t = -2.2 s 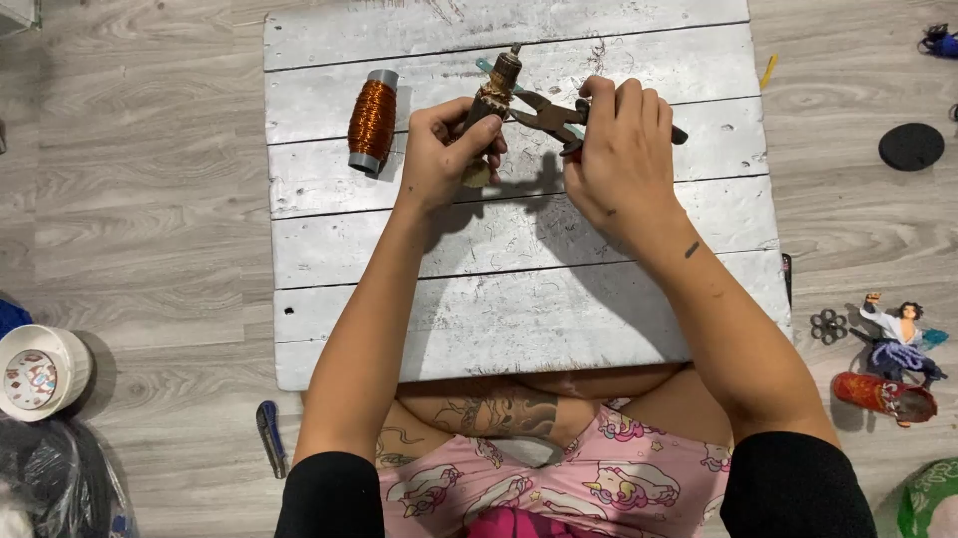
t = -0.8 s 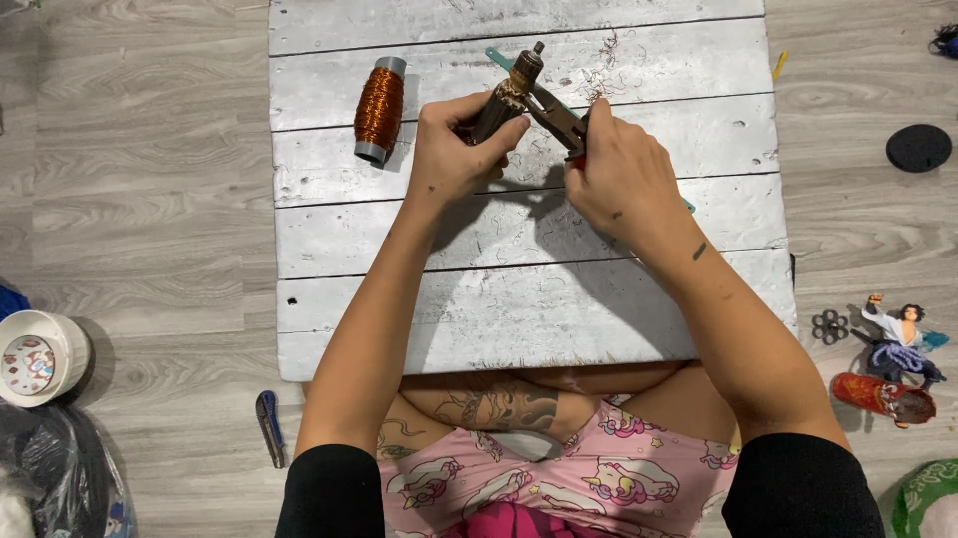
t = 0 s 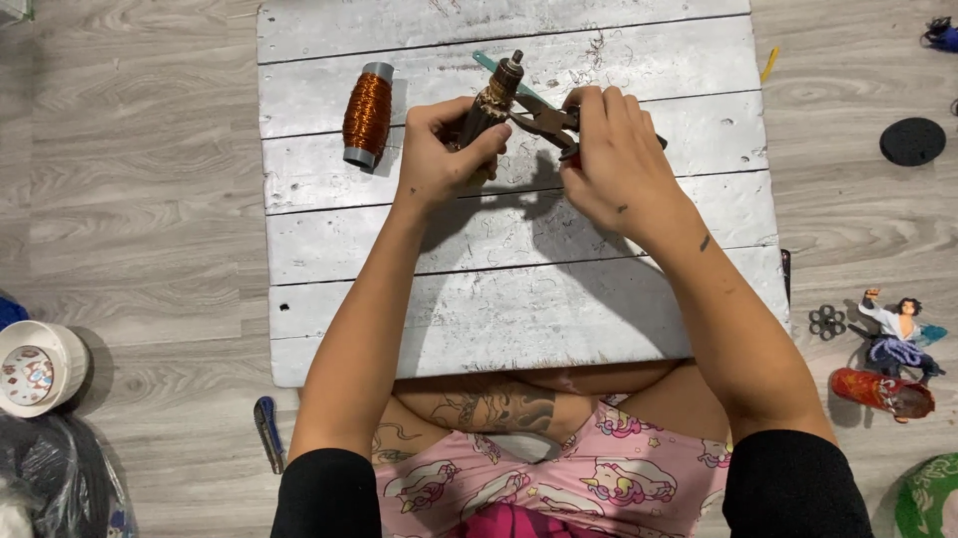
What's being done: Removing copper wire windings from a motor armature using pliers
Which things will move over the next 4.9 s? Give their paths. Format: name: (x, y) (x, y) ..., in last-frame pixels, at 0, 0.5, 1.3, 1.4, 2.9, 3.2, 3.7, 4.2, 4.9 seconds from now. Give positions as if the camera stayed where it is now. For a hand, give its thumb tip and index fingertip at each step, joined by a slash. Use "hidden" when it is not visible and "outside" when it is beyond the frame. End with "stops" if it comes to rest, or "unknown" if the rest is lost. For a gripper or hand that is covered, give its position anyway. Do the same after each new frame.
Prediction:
motor armature: (485, 115) (473, 103) (488, 115) (492, 117) (467, 114) (488, 131) (495, 133) (484, 125) (494, 125)
left hand: (510, 128)/(501, 140) (491, 116)/(473, 108) (503, 123)/(481, 117) (511, 126)/(482, 117) (483, 123)/(469, 115) (517, 146)/(487, 129) (524, 150)/(491, 133) (516, 140)/(490, 125) (528, 135)/(491, 116)
right hand: (567, 163)/(572, 113) (568, 172)/(561, 84) (565, 180)/(561, 83) (563, 181)/(575, 73) (590, 161)/(595, 85) (584, 164)/(592, 74) (572, 163)/(572, 108) (579, 160)/(566, 95) (574, 166)/(562, 89)

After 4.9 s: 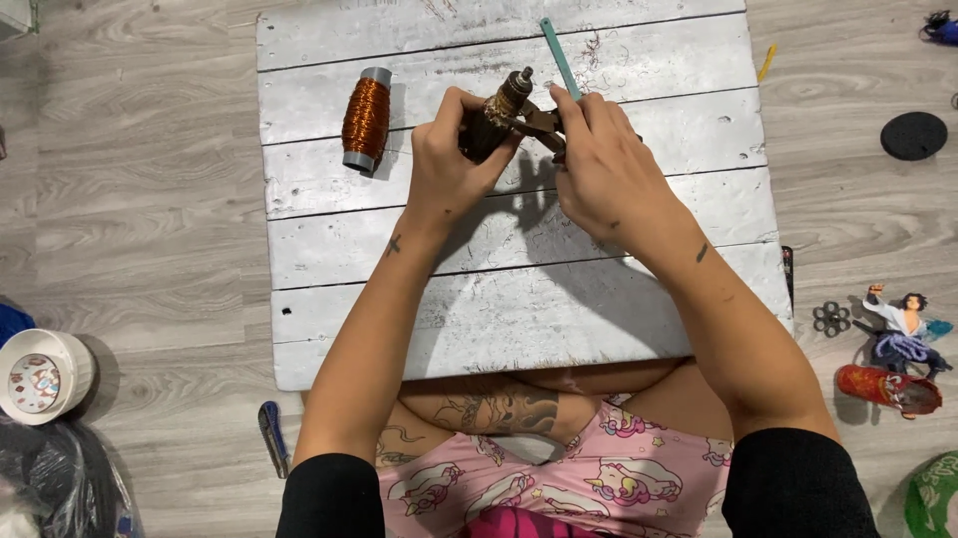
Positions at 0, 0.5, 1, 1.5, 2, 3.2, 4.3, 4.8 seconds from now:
motor armature: (489, 127) (483, 133) (472, 141) (470, 139) (460, 99) (491, 129) (524, 162) (512, 179)
red and black cutting pliers: (549, 130) (549, 136) (545, 141) (546, 130) (583, 132) (516, 193) (520, 224) (523, 254)
left hand: (523, 136)/(487, 118) (505, 144)/(507, 128) (505, 159)/(503, 157) (516, 157)/(492, 160) (482, 113)/(488, 89) (514, 136)/(515, 103) (515, 178)/(518, 161) (523, 181)/(510, 185)
right hand: (570, 166)/(557, 90) (577, 171)/(552, 112) (584, 172)/(551, 119) (561, 163)/(548, 96) (588, 183)/(533, 147) (543, 238)/(466, 220) (527, 268)/(507, 259) (541, 294)/(521, 287)

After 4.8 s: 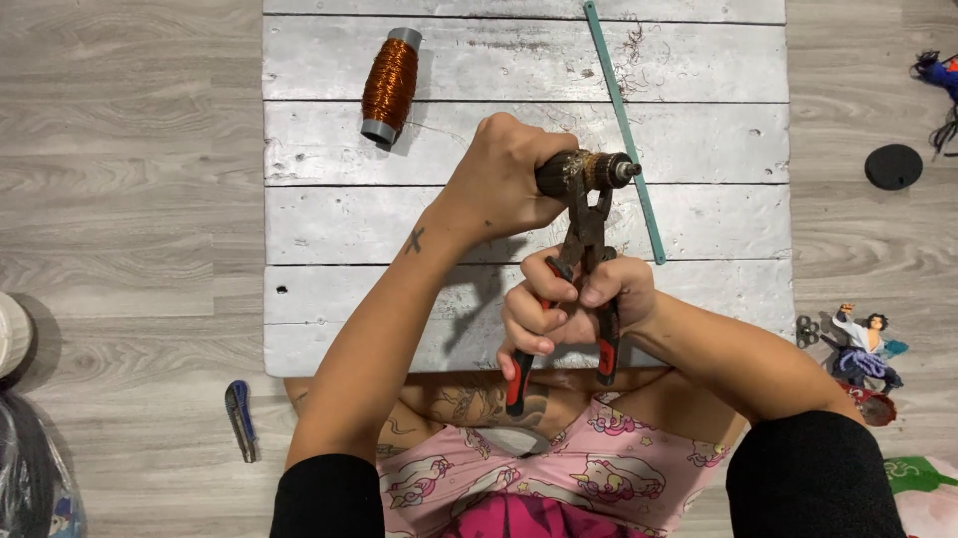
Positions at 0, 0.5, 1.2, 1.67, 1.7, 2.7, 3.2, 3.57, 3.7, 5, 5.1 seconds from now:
motor armature: (560, 175) (541, 179) (532, 114) (523, 104) (524, 104) (541, 129) (523, 103) (526, 82) (525, 80) (524, 95) (531, 97)
red and black cutting pliers: (581, 260) (585, 269) (597, 214) (637, 129) (637, 124) (649, 84) (615, 95) (596, 87) (597, 88) (692, 63) (704, 76)
left hand: (571, 179)/(558, 181) (551, 200)/(519, 201) (563, 114)/(514, 146) (561, 118)/(512, 145) (562, 116)/(507, 142) (475, 133)/(508, 132) (548, 112)/(527, 114) (556, 88)/(523, 83) (554, 85)/(520, 75) (512, 61)/(518, 83) (524, 76)/(528, 88)
right hand: (599, 305)/(575, 294) (603, 310)/(575, 306) (616, 236)/(596, 235) (646, 142)/(618, 116) (643, 141)/(613, 105) (636, 108)/(629, 84) (615, 118)/(613, 134) (610, 156)/(582, 106) (621, 160)/(585, 121) (699, 127)/(739, 33) (720, 133)/(753, 49)

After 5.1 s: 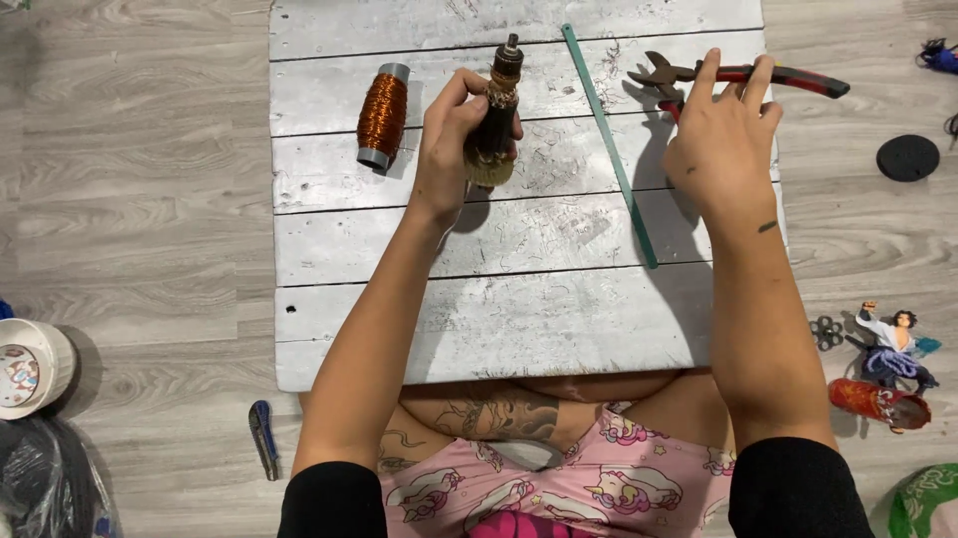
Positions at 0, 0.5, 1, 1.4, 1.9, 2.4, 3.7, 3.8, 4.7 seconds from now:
motor armature: (495, 117) (513, 143) (527, 143) (519, 219) (522, 289) (522, 296) (525, 295) (525, 297) (522, 304)
red and black cutting pliers: (687, 84) (676, 92) (668, 103) (676, 128) stops
teal hacksaw blade: (609, 145) (609, 145) (609, 145) (604, 141) (610, 143) (647, 176) (541, 250) (538, 250) (540, 269)
left hand: (485, 99)/(493, 108) (500, 135)/(533, 126) (535, 171)/(536, 137) (526, 243)/(522, 209) (523, 309)/(519, 279) (524, 313)/(517, 286) (537, 305)/(526, 277) (536, 308)/(526, 280) (538, 314)/(526, 284)
right hand: (695, 136)/(719, 55) (670, 122)/(715, 64) (675, 154)/(688, 133) (637, 236)/(642, 202) (654, 239)/(657, 216) (688, 273)/(666, 258) (558, 375)/(562, 307) (556, 376)/(559, 308) (564, 394)/(562, 326)

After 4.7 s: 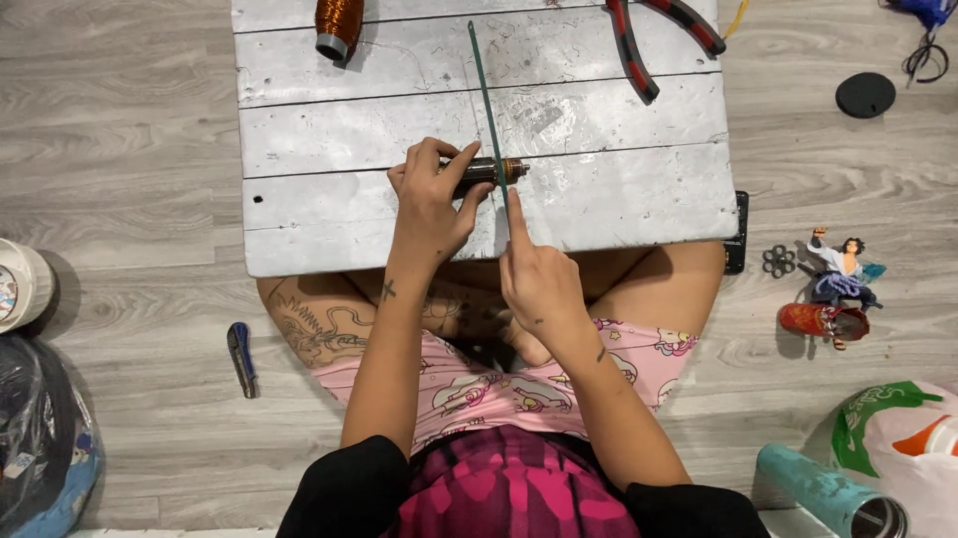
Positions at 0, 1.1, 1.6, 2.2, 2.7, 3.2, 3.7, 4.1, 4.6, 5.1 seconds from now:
teal hacksaw blade: (494, 143) (491, 116) (489, 112) (490, 123) (493, 139) (500, 142) (489, 114) stops
right hand: (513, 254)/(512, 191) (507, 213)/(509, 151) (502, 211)/(503, 148) (506, 224)/(505, 159) (512, 251)/(512, 185) (514, 243)/(517, 181) (503, 226)/(508, 160) (501, 226)/(506, 156) stops

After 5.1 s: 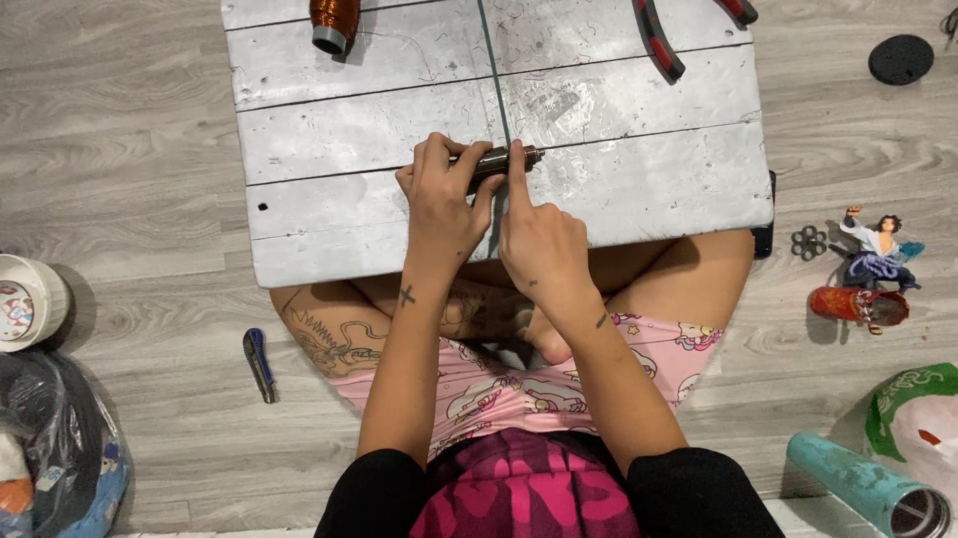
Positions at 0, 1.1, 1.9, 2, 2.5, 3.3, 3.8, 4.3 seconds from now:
teal hacksaw blade: (498, 99) (499, 100) (510, 151) (516, 176) (505, 140) (516, 171) stops
right hand: (515, 217)/(518, 142) (518, 224)/(520, 147) (527, 265)/(528, 188) (535, 290)/(536, 215) (525, 251)/(528, 177) (538, 283)/(538, 210) (540, 288)/(542, 215) (542, 289)/(540, 216)

